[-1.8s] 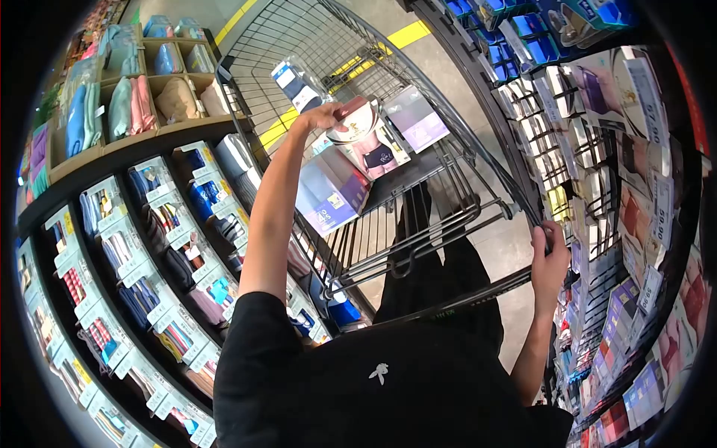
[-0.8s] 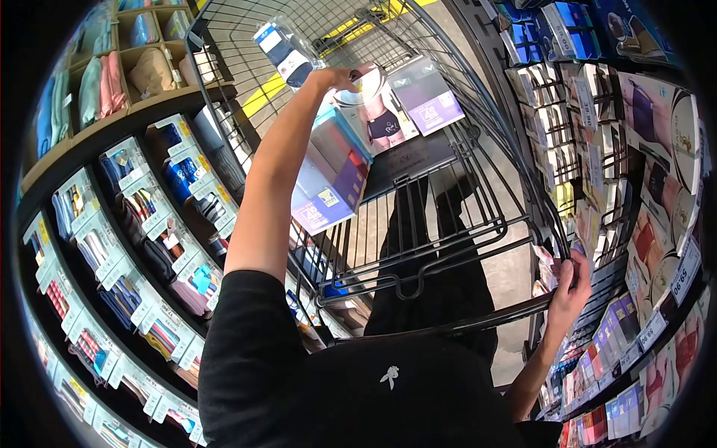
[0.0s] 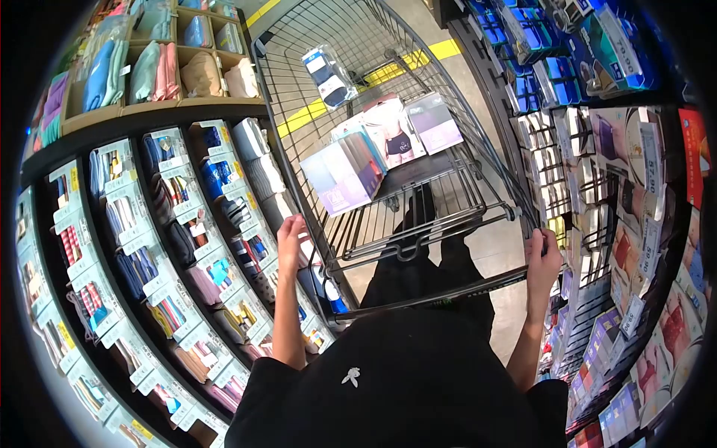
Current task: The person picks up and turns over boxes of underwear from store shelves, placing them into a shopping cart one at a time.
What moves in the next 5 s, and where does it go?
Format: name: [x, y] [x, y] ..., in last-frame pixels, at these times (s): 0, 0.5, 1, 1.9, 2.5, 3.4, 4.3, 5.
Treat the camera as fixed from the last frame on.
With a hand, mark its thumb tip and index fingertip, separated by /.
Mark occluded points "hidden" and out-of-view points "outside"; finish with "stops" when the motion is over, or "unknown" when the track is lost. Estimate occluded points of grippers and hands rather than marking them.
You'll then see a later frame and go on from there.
black wire shopping cart: [381, 162] [318, 117] [335, 93] [323, 90] [374, 99] [417, 117] [356, 119] [287, 124]
box of purple boxer briefs: [611, 137] [611, 137] [611, 137] [611, 137] [613, 137] [602, 144] [554, 101] [443, 119]
left hand: [299, 217]/[301, 216] [283, 181]/[278, 183] [268, 161]/[266, 158] [369, 175]/[392, 167] [450, 185]/[458, 174] [483, 247]/[478, 225] [490, 266]/[483, 256] [315, 161]/[325, 134]
right hand: [536, 232]/[537, 231] [514, 178]/[511, 191] [503, 149]/[508, 162] [596, 176]/[605, 184] [618, 162]/[632, 172] [611, 183]/[625, 175] [582, 157]/[595, 126] [501, 144]/[492, 101]

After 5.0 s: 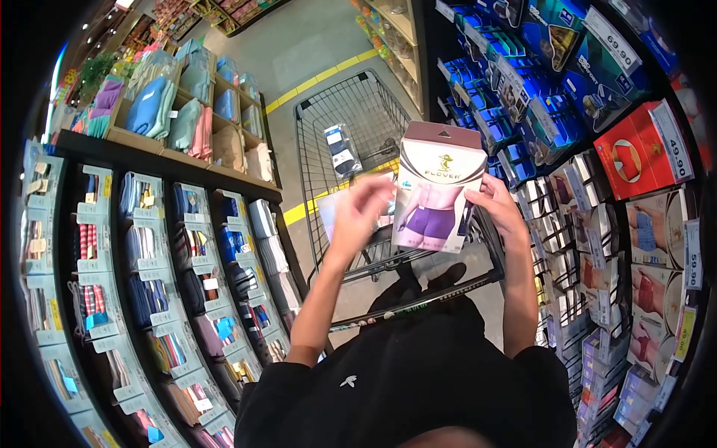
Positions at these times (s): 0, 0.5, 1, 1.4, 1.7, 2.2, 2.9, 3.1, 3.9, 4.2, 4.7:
black wire shopping cart: [375, 185] [375, 185] [366, 192] [368, 189] [368, 186] [378, 187] [381, 189] [385, 187] [396, 196] [397, 197] [402, 203]
box of purple boxer briefs: [437, 190] [398, 211] [370, 166] [377, 178] [376, 184] [382, 191] [384, 196] [385, 194] [392, 201] stops
left hand: [389, 195]/[392, 185] [377, 183]/[374, 164] [353, 157]/[351, 144] [363, 165]/[361, 157] [364, 173]/[367, 166] [365, 182]/[365, 177] [366, 187]/[366, 179] [366, 187]/[365, 179] [374, 155]/[374, 149] [426, 265]/[429, 261] [491, 289]/[478, 293]
right hand: [466, 194]/[461, 176] [427, 200]/[419, 188] [482, 235]/[492, 232] [486, 236]/[491, 247] [487, 231]/[491, 243] [489, 232]/[491, 243] [489, 234]/[492, 245] [490, 234]/[493, 245] [491, 236]/[499, 246] [497, 238]/[507, 248] [609, 321]/[612, 313]

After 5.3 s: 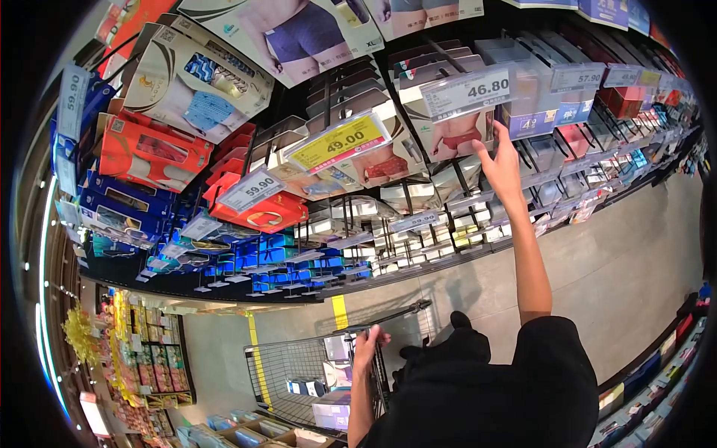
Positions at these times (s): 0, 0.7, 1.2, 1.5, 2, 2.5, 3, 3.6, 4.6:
box of plain red briefs: [454, 129] [468, 139] [485, 161] [468, 206] [349, 318] [325, 376] [330, 380] [319, 388] [317, 388]
left hand: [376, 325]/[382, 331] [365, 358]/[360, 352] [346, 363]/[342, 359] [347, 364]/[339, 363] [337, 377]/[329, 375] [296, 417]/[309, 399] [307, 406]/[305, 411] [290, 405]/[287, 399] [291, 396]/[284, 394]
right hand: [475, 141]/[494, 121] [495, 158]/[493, 133] [515, 183]/[510, 151] [499, 224]/[494, 195] [374, 317]/[362, 298] [341, 370]/[334, 364] [346, 374]/[338, 368] [339, 383]/[334, 375] unknown

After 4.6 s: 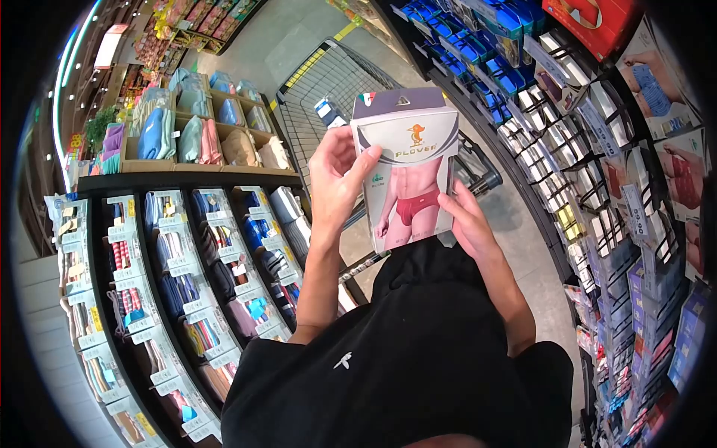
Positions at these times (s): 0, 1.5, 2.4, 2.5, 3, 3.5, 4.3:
box of plain red briefs: [408, 170] [367, 122] [378, 149] [380, 148] [383, 150] [382, 147] [380, 154]
left hand: [379, 149]/[367, 132] [347, 118]/[343, 105] [350, 143]/[350, 128] [352, 142]/[351, 131] [365, 136]/[358, 137] [366, 127]/[364, 124] [426, 186]/[427, 182]

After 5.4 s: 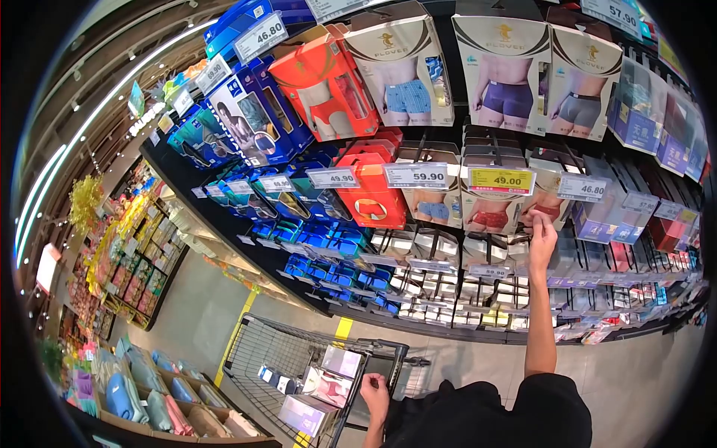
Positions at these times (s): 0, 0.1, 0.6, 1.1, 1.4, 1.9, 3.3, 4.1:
box of red patterned boxers: [492, 207] [492, 207] [491, 204] [490, 210] [491, 215] [494, 230] [364, 362] [329, 375]
left hand: [381, 378]/[379, 378] [381, 377]/[380, 378] [382, 378]/[379, 376] [381, 378]/[378, 379] [380, 378]/[377, 380] [383, 378]/[380, 380] [316, 357]/[320, 350] [291, 367]/[279, 359]
right hand: [537, 217]/[529, 214] [537, 215]/[529, 212] [508, 217]/[522, 201] [509, 221]/[518, 204] [514, 222]/[520, 207] [518, 239]/[522, 216] [382, 352]/[371, 344] [346, 363]/[338, 354]

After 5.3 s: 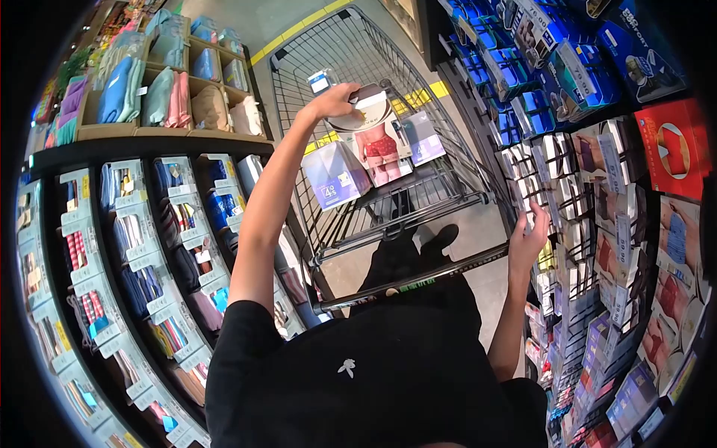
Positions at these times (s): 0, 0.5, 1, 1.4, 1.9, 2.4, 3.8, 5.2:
box of red patterned boxers: [373, 137] [384, 145] [382, 150] [383, 150] [383, 152] [383, 153] stops
left hand: [359, 119]/[362, 95] [372, 132]/[378, 119] [368, 135]/[371, 122] [367, 135]/[369, 119] [366, 135]/[368, 118] [364, 135]/[366, 115] [422, 162]/[417, 164] [430, 269]/[429, 264]
right hand: [525, 213]/[532, 203] [522, 205]/[528, 194] [519, 199]/[521, 191] [518, 199]/[520, 191] [518, 200]/[520, 193] [520, 203]/[522, 198] [538, 218]/[543, 220] [677, 264]/[682, 268]

